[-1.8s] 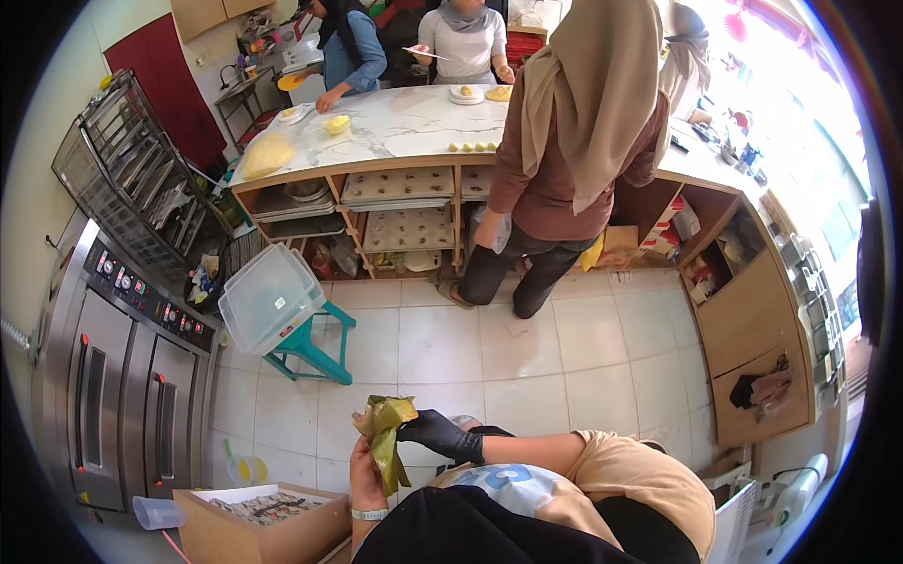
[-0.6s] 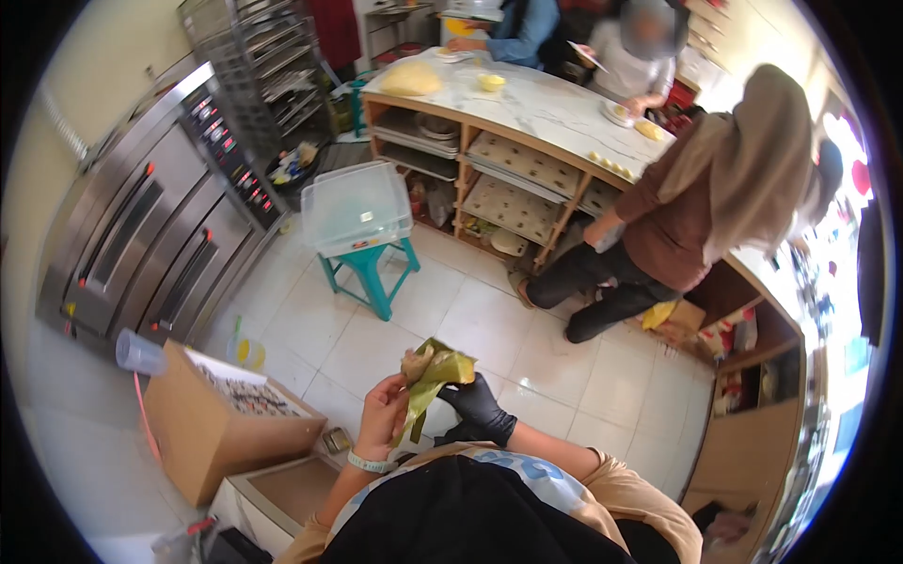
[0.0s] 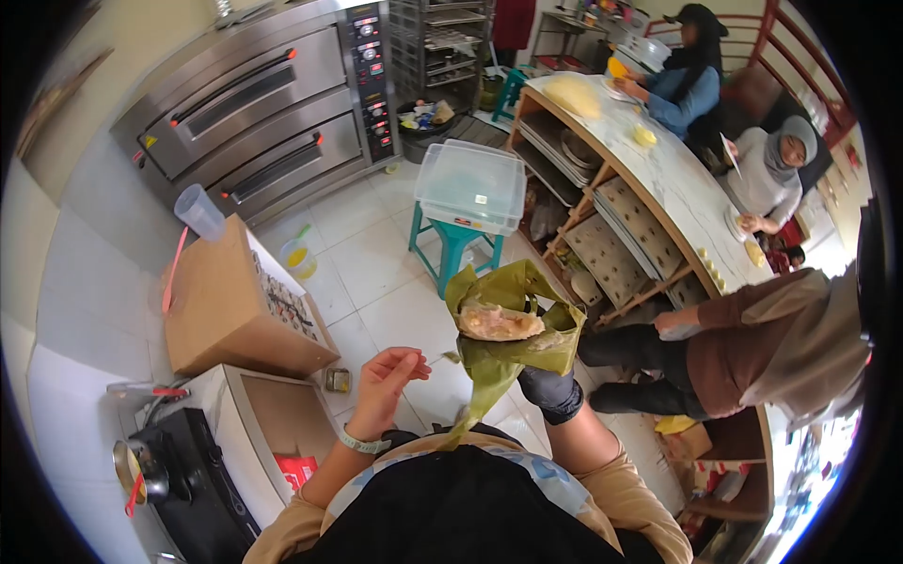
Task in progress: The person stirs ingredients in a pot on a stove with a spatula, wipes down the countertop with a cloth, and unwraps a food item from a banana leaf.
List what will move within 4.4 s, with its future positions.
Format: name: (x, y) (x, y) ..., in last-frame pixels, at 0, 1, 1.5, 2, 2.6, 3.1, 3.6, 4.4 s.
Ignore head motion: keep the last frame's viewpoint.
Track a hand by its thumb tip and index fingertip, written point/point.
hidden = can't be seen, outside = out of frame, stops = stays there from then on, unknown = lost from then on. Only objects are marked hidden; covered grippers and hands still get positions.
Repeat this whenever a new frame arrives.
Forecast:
banana-leaf-wrapped snack: (511, 327) (344, 340) hidden hidden hidden hidden hidden hidden
left hand: (411, 358)/(420, 354) (357, 408)/(366, 394) (310, 542)/(293, 543) outside outside (183, 526)/(168, 527) (178, 538)/(164, 546) (199, 503)/(189, 498)
right hand: (490, 355)/(499, 310) (341, 365)/(328, 321) unknown

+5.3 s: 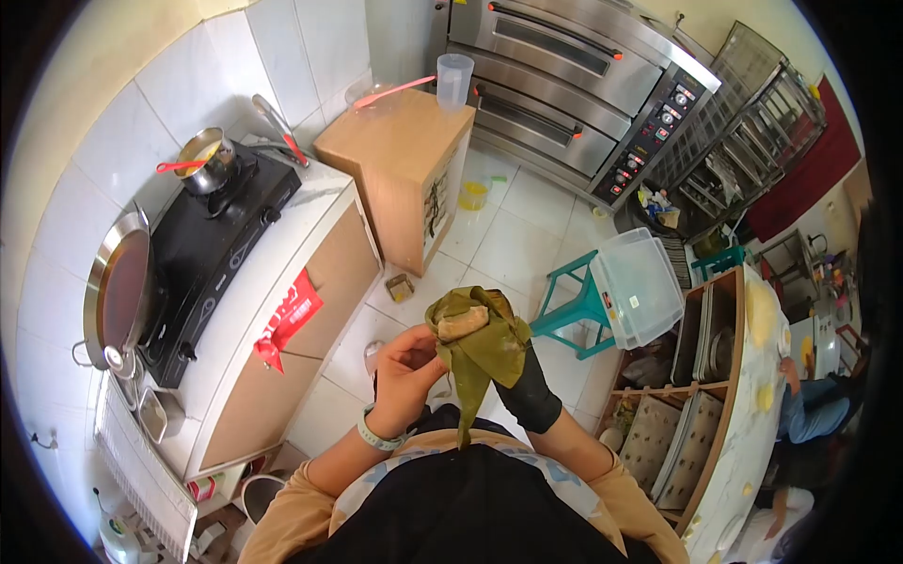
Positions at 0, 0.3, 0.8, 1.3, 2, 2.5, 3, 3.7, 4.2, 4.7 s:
banana-leaf-wrapped snack: (476, 333) (413, 349) (278, 275) (234, 210) (257, 216) (304, 208) (340, 193) (329, 167) (326, 173) (311, 176)
left hand: (451, 358)/(450, 328) (407, 348)/(410, 319) (266, 275)/(272, 253) (247, 203)/(248, 194) (247, 210)/(256, 192) (281, 186)/(305, 170) (322, 172)/(343, 161) (309, 151)/(330, 142) (301, 166)/(320, 158) (290, 185)/(306, 169)
right hand: (472, 343)/(470, 308) (445, 371)/(447, 326) (391, 257)/(375, 246) (291, 230)/(283, 239) (284, 192)/(283, 192) (326, 187)/(321, 179) (362, 169)/(359, 164) (367, 184)/(358, 182) (352, 176)/(342, 181) (361, 171)/(358, 172)

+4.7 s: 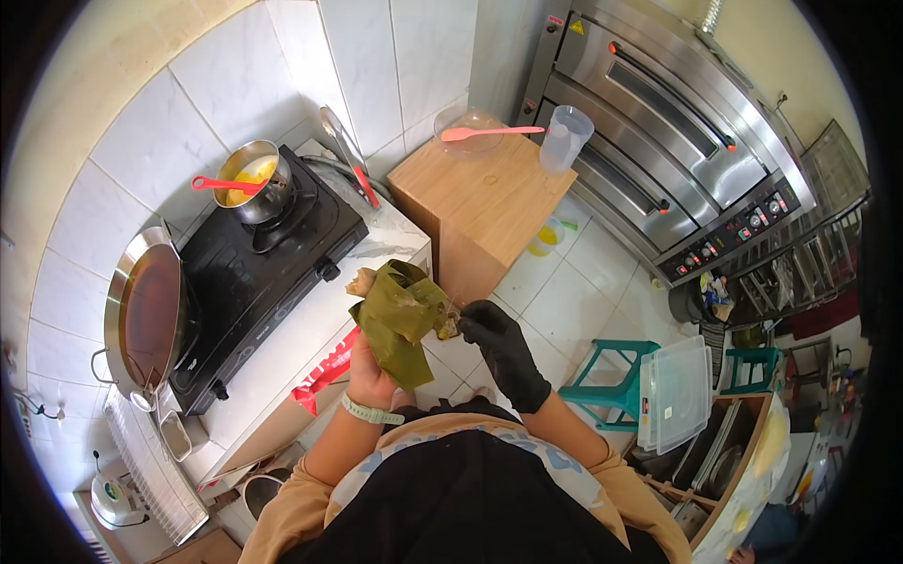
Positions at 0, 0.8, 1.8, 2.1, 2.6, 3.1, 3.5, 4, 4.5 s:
banana-leaf-wrapped snack: (398, 310) (413, 321) (414, 324) (410, 325) (401, 322) (410, 319) (417, 315) (394, 330) (396, 317)
left hand: (369, 318)/(392, 297) (392, 327)/(418, 295) (391, 328)/(406, 309) (390, 329)/(403, 309) (385, 325)/(396, 305) (395, 321)/(407, 302) (400, 324)/(410, 294) (341, 319)/(392, 285) (350, 314)/(389, 284)
right hand: (466, 323)/(460, 316) (460, 334)/(445, 330) (463, 337)/(452, 334) (459, 333)/(446, 332) (450, 329)/(439, 331) (454, 328)/(443, 327) (461, 325)/(450, 322) (461, 329)/(451, 319) (464, 327)/(452, 328)

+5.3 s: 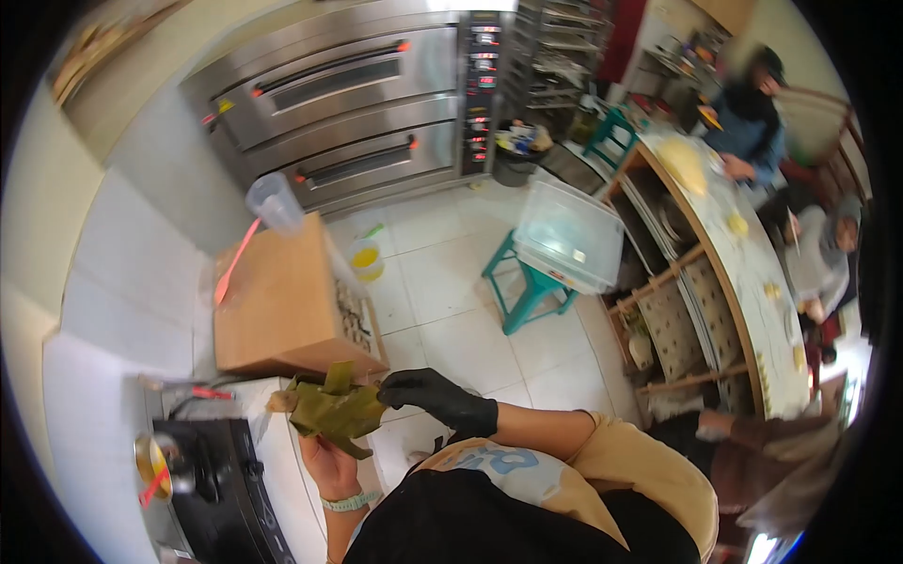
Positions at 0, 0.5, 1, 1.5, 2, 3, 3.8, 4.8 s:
banana-leaf-wrapped snack: (330, 409) (390, 380) (414, 370) (433, 349) (438, 343) (447, 355) (417, 368) (269, 502)
left hand: (303, 424)/(308, 396) (355, 388)/(365, 358) (365, 376)/(385, 350) (386, 358)/(406, 333) (396, 350)/(413, 327) (407, 362)/(422, 338) (399, 380)/(397, 350) (263, 516)/(256, 498)
right hand: (386, 397)/(378, 399) (456, 387)/(441, 385) (477, 381)/(458, 378) (494, 358)/(477, 359) (495, 346)/(478, 348) (503, 357)/(484, 355) (471, 357)/(447, 359) (327, 522)/(294, 486)

